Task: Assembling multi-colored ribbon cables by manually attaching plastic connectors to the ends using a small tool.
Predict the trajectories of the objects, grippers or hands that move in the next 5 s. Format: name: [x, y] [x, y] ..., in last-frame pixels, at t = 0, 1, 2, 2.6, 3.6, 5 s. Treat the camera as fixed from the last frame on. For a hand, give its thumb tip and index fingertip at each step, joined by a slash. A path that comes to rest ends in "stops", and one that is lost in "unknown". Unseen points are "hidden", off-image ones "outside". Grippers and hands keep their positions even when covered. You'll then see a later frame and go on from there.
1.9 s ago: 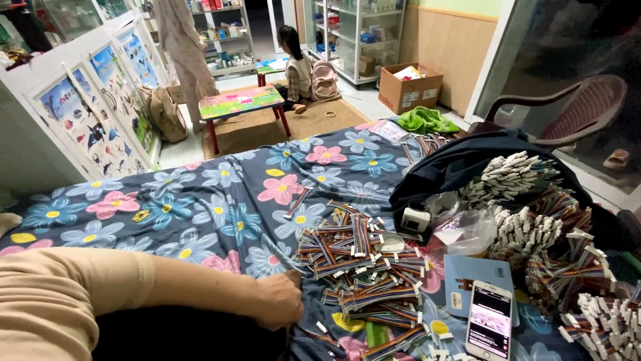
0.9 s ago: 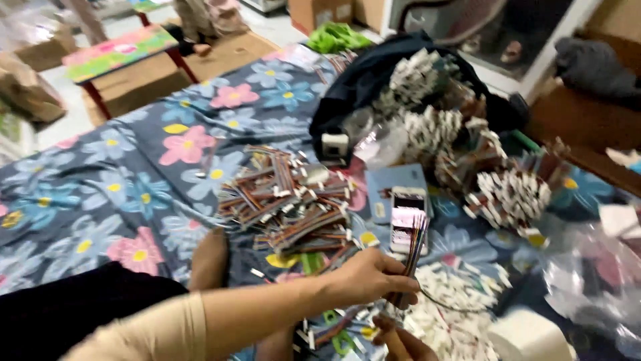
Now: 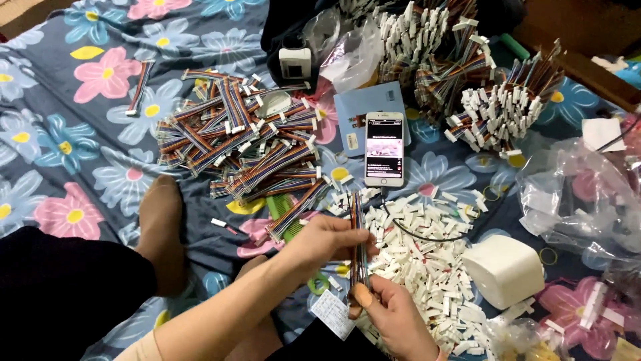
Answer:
multicolored ribbon cable: [358, 246] [381, 294] [379, 310] [382, 309] [377, 305] [359, 320]
left hand: [368, 232]/[373, 241] [385, 251]/[392, 247] [367, 255]/[359, 263] [379, 251]/[372, 260] [385, 269]/[389, 286] [396, 297]/[397, 308]
right hand: [355, 287]/[351, 298] [382, 272]/[371, 269] [365, 287]/[363, 309] [374, 278]/[369, 300] [374, 281]/[364, 297] [397, 271]/[389, 281]

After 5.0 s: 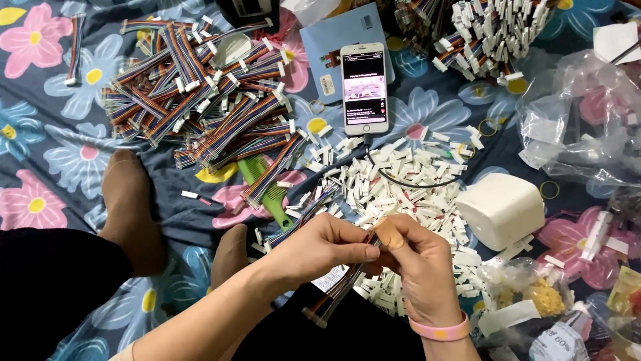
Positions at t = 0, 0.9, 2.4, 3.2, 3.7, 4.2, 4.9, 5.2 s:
multicolored ribbon cable: [343, 281] [333, 283] [334, 281] [325, 275] stops

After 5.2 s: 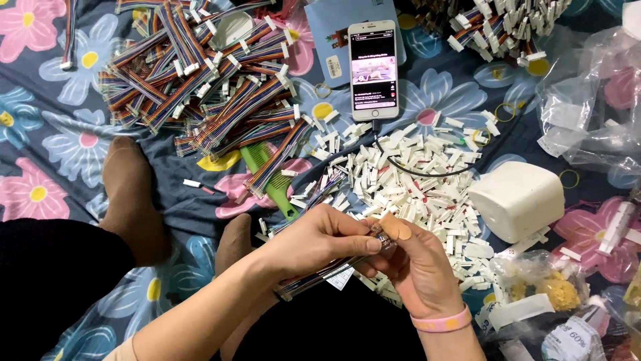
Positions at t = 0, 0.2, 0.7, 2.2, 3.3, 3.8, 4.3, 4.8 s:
multicolored ribbon cable: [330, 270] [330, 270] [329, 276] [334, 273] [343, 273] [341, 263] [323, 259] [321, 266]
small white plastic connector: hidden hidden [380, 224] [386, 219] [388, 217] [387, 225] [377, 229] [372, 247]
left hand: [380, 248]/[388, 256] [378, 247]/[387, 255] [382, 252]/[385, 264] [380, 235]/[376, 250] [386, 241]/[372, 262] [381, 232]/[389, 233] [367, 236]/[372, 245] [362, 257]/[371, 261]
right hand: [388, 220]/[369, 227] [387, 225]/[373, 224] [386, 224]/[369, 227] [387, 219]/[374, 216] [388, 220]/[372, 219] [399, 215]/[379, 220] [388, 232]/[378, 198] [377, 246]/[360, 231]

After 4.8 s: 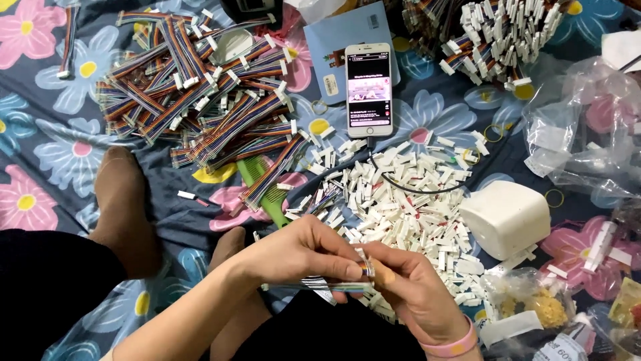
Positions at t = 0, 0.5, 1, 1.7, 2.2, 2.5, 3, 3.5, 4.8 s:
multicolored ribbon cable: [317, 284] [317, 288] [311, 284] [310, 282] [333, 279] [343, 275] [351, 265] [347, 270] [328, 279]
left hand: [357, 277]/[366, 280] [359, 284]/[363, 289] [360, 278]/[360, 287] [361, 276]/[350, 289] [352, 269]/[332, 281] [346, 263]/[326, 275] [349, 263]/[332, 279] [342, 262]/[324, 275] [367, 262]/[356, 276]
right hand: [372, 264]/[355, 249] [379, 272]/[366, 256] [386, 271]/[368, 256] [382, 270]/[365, 255] [371, 267]/[364, 256] [362, 268]/[358, 256] [365, 264]/[360, 253] [359, 265]/[353, 253] [385, 247]/[378, 239]

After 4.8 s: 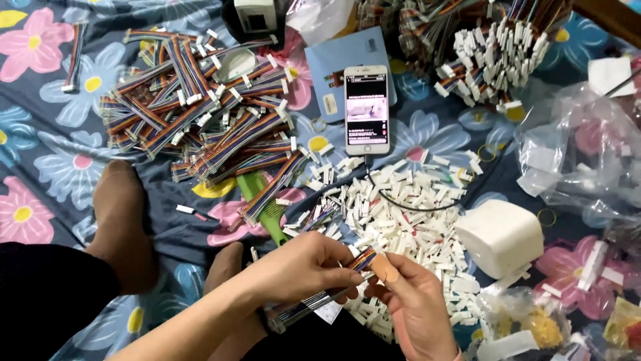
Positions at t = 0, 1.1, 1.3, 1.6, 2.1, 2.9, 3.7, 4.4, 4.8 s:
multicolored ribbon cable: [322, 295] [334, 230] [345, 230] [341, 222] [317, 265] [357, 266] [365, 265] [354, 270] [364, 262]
small white plastic connector: hidden [330, 168] [343, 164] [334, 165] hidden hidden [374, 260] [367, 265] [382, 264]
left hand: [362, 278]/[351, 292] [352, 232]/[340, 198] [354, 234]/[352, 193] [363, 249]/[360, 258] [345, 217]/[353, 221] [367, 265]/[363, 277] [369, 267]/[367, 279] [363, 302]/[360, 309] [365, 289]/[360, 290]
right hand: [380, 262]/[373, 255] [349, 275]/[344, 269] [356, 270]/[351, 256] [353, 270]/[348, 258] [329, 294]/[322, 294] [382, 260]/[375, 256] [390, 259]/[377, 253] [370, 271]/[368, 258] [388, 270]/[381, 256]

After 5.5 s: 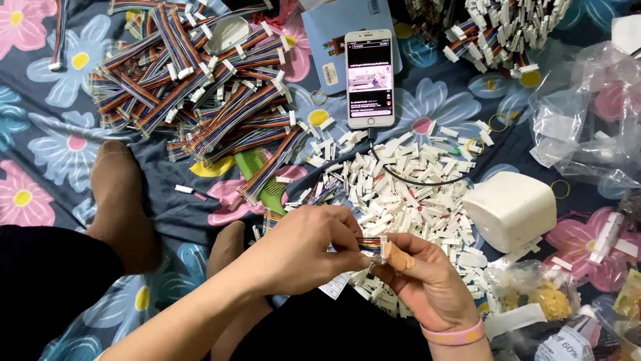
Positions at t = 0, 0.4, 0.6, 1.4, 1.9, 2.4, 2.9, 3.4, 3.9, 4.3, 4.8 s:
multicolored ribbon cable: [367, 244] [362, 247] [360, 245] [264, 236] [272, 222] [269, 238] [261, 243] [248, 142] [239, 139] stops
multicolored ribbon cable: [317, 196] [317, 196] [317, 196] [317, 196] [317, 196] [317, 196] [317, 196] [317, 196] [295, 213] [340, 199] [381, 202]
small white plastic connector: [384, 247] [377, 249] [376, 247] [371, 244] [376, 237] [380, 234] [374, 233] [325, 170] [277, 108] stops
left hand: [366, 261]/[354, 265] [356, 258]/[344, 264] [352, 252]/[342, 264] [355, 250]/[347, 267] [356, 238]/[351, 253] [367, 243]/[354, 247] [368, 242]/[344, 248] [295, 169]/[280, 174] [317, 219]/[299, 223] [343, 202]/[345, 211] [369, 239]/[383, 247]
right hand: [392, 253]/[385, 238] [385, 254]/[380, 242] [381, 254]/[377, 241] [379, 247]/[375, 239] [384, 246]/[383, 229] [388, 240]/[384, 227] [379, 240]/[371, 228] [355, 241]/[382, 210] [391, 219]/[392, 218] [377, 237]/[363, 246] [361, 245]/[357, 258]

